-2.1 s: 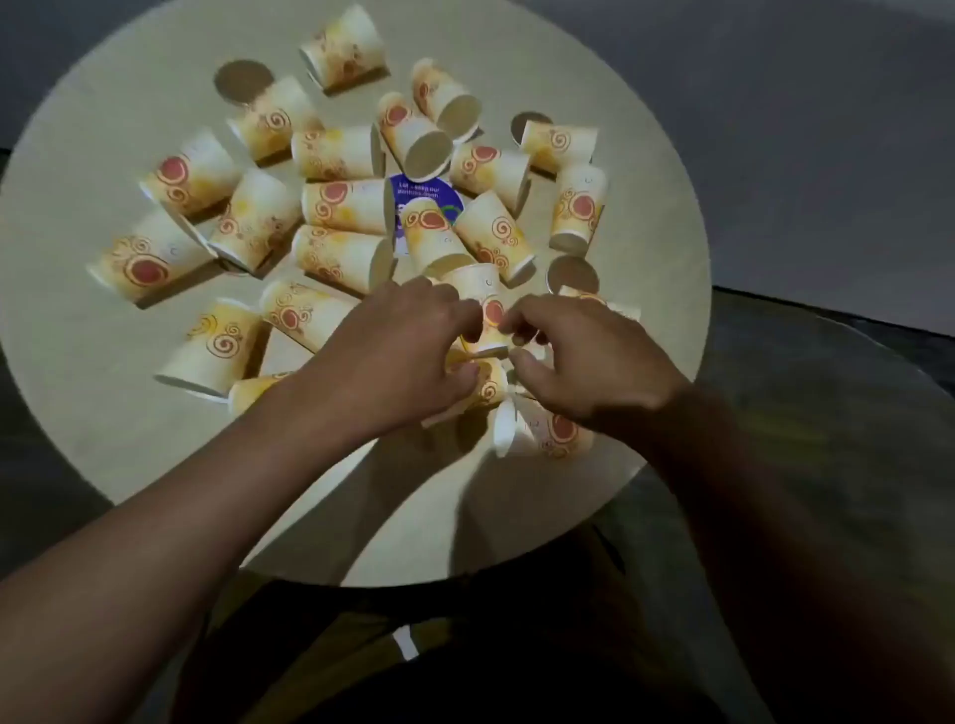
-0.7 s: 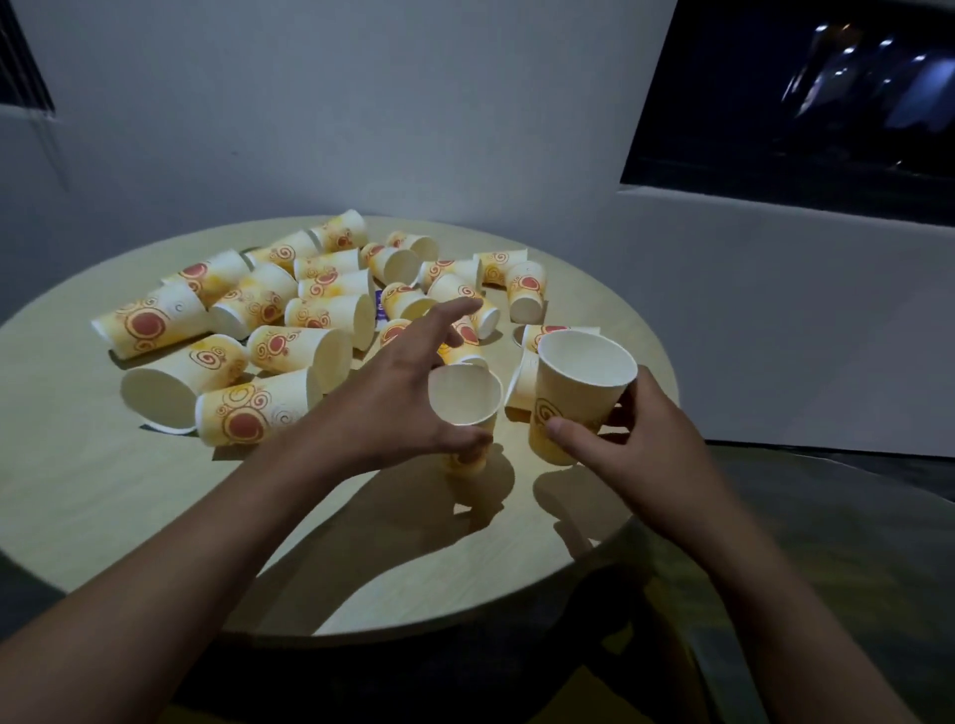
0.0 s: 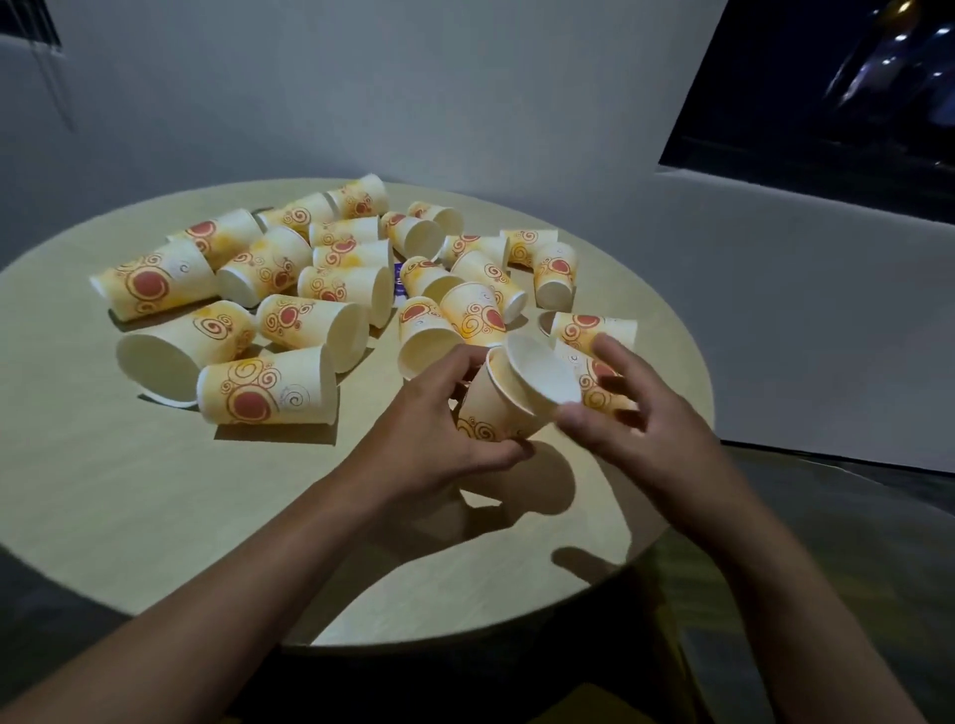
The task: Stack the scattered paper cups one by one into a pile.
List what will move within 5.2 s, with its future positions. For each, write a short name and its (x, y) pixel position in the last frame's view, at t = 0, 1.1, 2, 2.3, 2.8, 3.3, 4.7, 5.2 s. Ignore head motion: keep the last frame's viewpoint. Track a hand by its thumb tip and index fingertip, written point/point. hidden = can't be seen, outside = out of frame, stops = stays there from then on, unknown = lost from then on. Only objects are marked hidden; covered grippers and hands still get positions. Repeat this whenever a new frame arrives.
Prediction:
paper cup with orange swirls: (492, 406) (485, 399) (489, 392) (495, 388) (496, 386) (482, 387) (581, 350) hidden
paper cup with orange swirls: (592, 381) (520, 357) (525, 352) (534, 353) (535, 347) hidden hidden hidden
paper cup with orange swirls: (594, 333) (594, 333) (602, 376) (634, 374) (622, 295) (543, 339) hidden hidden
paper cup with orange swirls: (427, 337) (427, 337) (427, 337) (427, 337) (427, 337) (427, 337) (525, 383) (599, 371)
left hand: (531, 446)/(505, 354) (520, 434)/(486, 347) (523, 427)/(490, 346) (530, 426)/(494, 346) (527, 419)/(489, 339) (521, 417)/(478, 336) (565, 419)/(545, 336) (513, 327)/(485, 311)
right hand: (574, 406)/(585, 329) (624, 330)/(612, 328) (565, 376)/(570, 370) (611, 350)/(679, 357) (602, 307)/(591, 295) (520, 370)/(510, 351) (606, 366)/(562, 362) (624, 368)/(597, 362)

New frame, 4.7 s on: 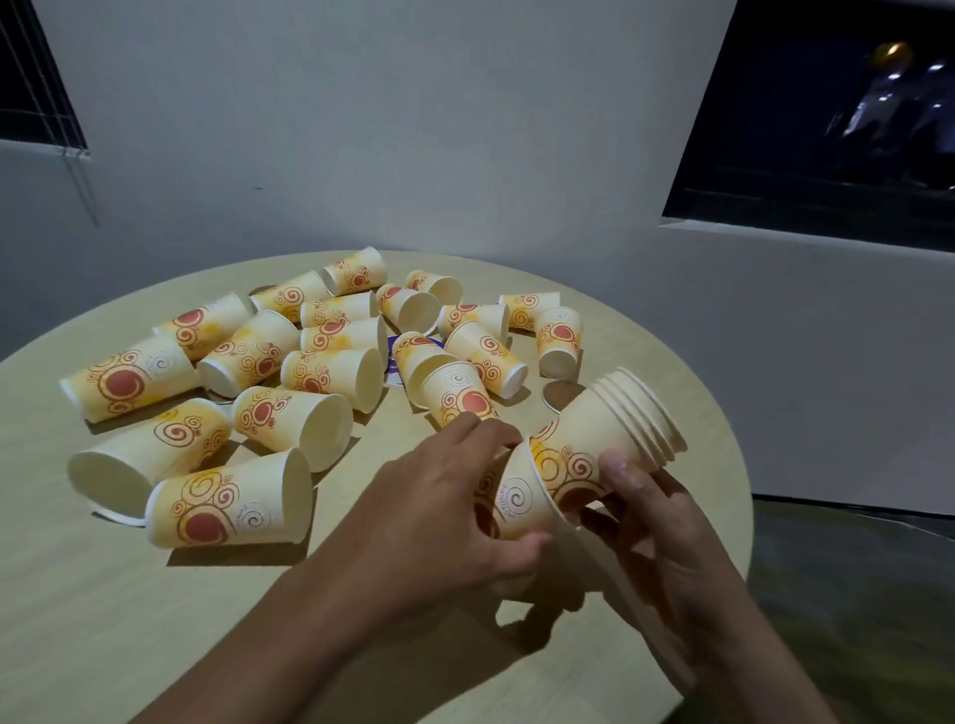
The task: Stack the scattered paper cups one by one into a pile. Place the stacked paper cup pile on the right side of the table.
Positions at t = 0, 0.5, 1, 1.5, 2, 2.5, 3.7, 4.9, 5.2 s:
paper cup with orange swirls: (515, 493) (604, 468) (642, 409) hidden hidden hidden hidden hidden hidden
paper cup with orange swirls: (460, 396) (467, 406) (484, 438) (581, 434) (661, 369) (636, 380) stops
paper cup with orange swirls: (230, 502) (230, 502) (230, 502) (230, 502) (230, 502) (230, 502) (366, 516) (414, 453) (428, 448)
paper cup with orange swirls: (421, 363) (421, 363) (421, 363) (421, 363) (421, 363) (421, 363) (464, 431) (438, 421) (450, 419)
left hand: (562, 543)/(536, 434) (500, 423)/(472, 400) (520, 462)/(477, 435) (602, 488)/(578, 394) (595, 484)/(576, 437) (444, 470)/(429, 447) (372, 558)/(365, 461) (437, 480)/(392, 403) (453, 480)/(407, 400)
right hand: (606, 482)/(562, 457) (631, 475)/(604, 450) (694, 389)/(654, 385) (617, 435)/(581, 413) (628, 375)/(662, 358) (447, 500)/(465, 453) (462, 424)/(493, 368) (457, 376)/(496, 346) (466, 391)/(476, 366)

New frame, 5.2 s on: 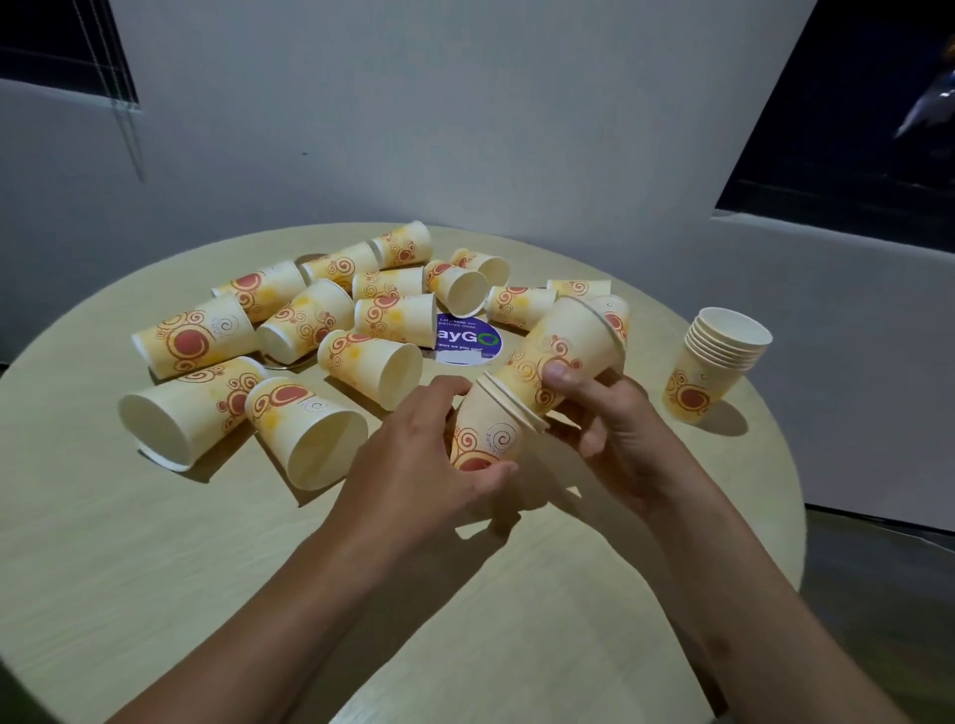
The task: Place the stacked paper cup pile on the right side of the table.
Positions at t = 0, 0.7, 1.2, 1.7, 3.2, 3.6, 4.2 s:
paper cup with orange swirls: (488, 428) (507, 412) (483, 378) hidden hidden hidden hidden
paper cup with orange swirls: (561, 352) (554, 371) hidden hidden hidden hidden hidden
paper cup with orange swirls: (306, 430) (324, 435) (444, 406) (506, 382) hidden hidden hidden
paper cup with orange swirls: (370, 366) (370, 366) (370, 366) (382, 373) (515, 392) (553, 361) hidden
paper cup with orange swirls: (194, 411) (194, 411) (194, 411) (194, 411) (364, 436) (449, 395) (522, 408)
left hand: (518, 462)/(474, 380) (307, 444)/(359, 372) (475, 446)/(458, 348) (384, 400)/(387, 330) (326, 427)/(402, 380) (465, 440)/(456, 360) (531, 433)/(513, 361)
right hand: (539, 376)/(542, 351) (508, 417)/(509, 396) (457, 436)/(467, 383) (501, 375)/(511, 349) (511, 392)/(508, 384) (547, 363)/(560, 336) (492, 409)/(529, 367)

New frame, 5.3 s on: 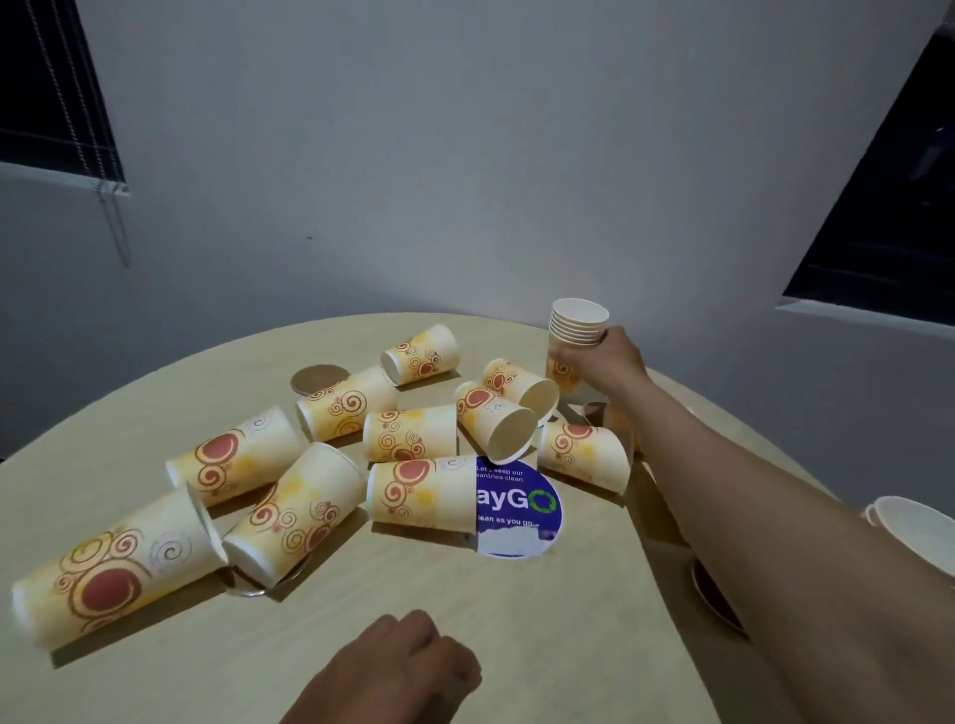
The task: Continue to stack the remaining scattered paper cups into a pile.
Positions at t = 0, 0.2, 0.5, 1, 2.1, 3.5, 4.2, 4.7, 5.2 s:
paper cup with orange swirls: (295, 512) (295, 512) (295, 512) (317, 494) (446, 528) (428, 535) (435, 453) hidden hidden
paper cup with orange swirls: (422, 493) (422, 493) (422, 493) (433, 505) (529, 498) (459, 493) (487, 432) hidden hidden
paper cup with orange swirls: (119, 570) (119, 570) (119, 570) (119, 570) (119, 570) (119, 570) (326, 551) (434, 509) (470, 479)
paper cup with orange swirls: (234, 457) (234, 457) (234, 457) (234, 457) (234, 457) (234, 457) (234, 457) (262, 448) (337, 486)
left hand: (490, 668)/(507, 638) (491, 666)/(500, 659) (424, 615)/(375, 626) (347, 550)/(316, 498) (448, 591)/(442, 465) (429, 596)/(394, 522) (339, 617)/(317, 511) (299, 538)/(272, 457) (316, 544)/(319, 467)
right hand: (550, 349)/(588, 334) (547, 360)/(576, 345) (562, 361)/(584, 352) (426, 535)/(438, 454) (505, 544)/(547, 480) (408, 583)/(422, 531) (408, 490)/(424, 466) (439, 512)/(458, 484) (490, 481)/(497, 463)

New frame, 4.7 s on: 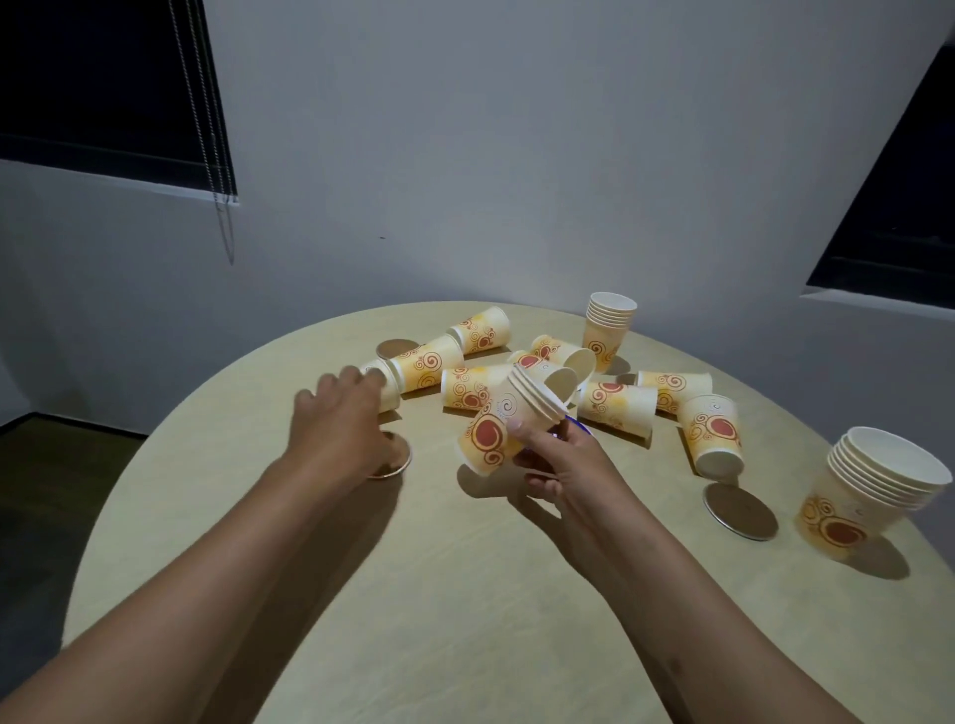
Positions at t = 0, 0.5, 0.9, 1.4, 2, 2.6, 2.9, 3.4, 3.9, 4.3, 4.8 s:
paper cup with orange swirls: (500, 425) (527, 404) hidden hidden hidden hidden hidden hidden hidden hidden hidden
paper cup with orange swirls: (370, 387) (426, 414) (538, 426) (566, 429) (572, 431) (594, 418) (627, 373) hidden hidden hidden hidden
paper cup with orange swirls: (473, 387) (473, 387) (473, 387) (473, 387) (473, 387) (496, 388) (548, 406) (586, 411) (578, 423) (599, 425) hidden
paper cup with orange swirls: (427, 363) (427, 363) (427, 363) (427, 363) (427, 363) (427, 363) (427, 363) (427, 363) (427, 363) (479, 420) (560, 429)
left hand: (404, 443)/(383, 387) (418, 445)/(419, 392) (545, 472)/(520, 413) (582, 472)/(540, 413) (563, 458)/(552, 405) (494, 419)/(485, 368) (544, 443)/(535, 378) (593, 454)/(569, 385) (535, 479)/(521, 389) (509, 457)/(489, 392) (576, 473)/(547, 409)
right hand: (506, 423)/(516, 413) (542, 404)/(546, 396) (532, 422)/(530, 407) (566, 422)/(561, 420) (574, 426)/(574, 416) (604, 406)/(599, 402) (633, 365)/(625, 367) (575, 412)/(571, 404) (583, 420)/(585, 409) (611, 411)/(598, 421) (551, 428)/(568, 409)

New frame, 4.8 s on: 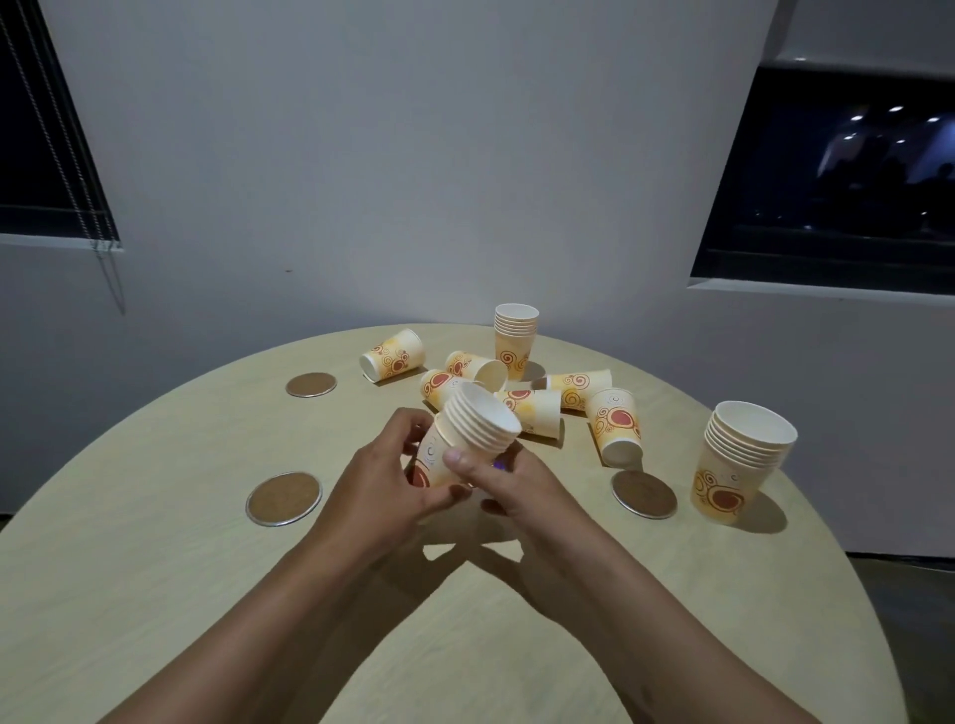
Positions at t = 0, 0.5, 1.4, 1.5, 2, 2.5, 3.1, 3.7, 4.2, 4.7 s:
paper cup with orange swirls: (452, 445) (311, 396) (271, 406) stops
paper cup with orange swirls: (531, 412) (531, 412) (551, 404) (556, 403) (532, 402) (345, 418) (360, 427) (326, 418) (275, 406) (277, 406)
paper cup with orange swirls: (615, 427) (615, 427) (612, 402) (611, 400) (537, 370) (376, 404) (403, 423) hidden hidden hidden
paper cup with orange swirls: (442, 388) (442, 388) (442, 388) (442, 388) (442, 388) (447, 393) (472, 390) (373, 400) (330, 395) (333, 390)
left hand: (475, 486)/(442, 426) (340, 416)/(296, 377) (538, 431)/(542, 376) (558, 435)/(556, 379) (544, 425)/(507, 377) (403, 442)/(349, 398) (407, 465)/(376, 394) (393, 444)/(345, 392) (367, 436)/(308, 392) (373, 429)/(313, 389)
right hand: (445, 445)/(470, 423) (434, 466)/(456, 439) (589, 425)/(644, 399) (583, 415)/(632, 402) (540, 365)/(545, 382) (420, 409)/(490, 391) (491, 397)/(510, 364) (414, 358)/(408, 370) (365, 364)/(359, 337) (359, 372)/(384, 342)

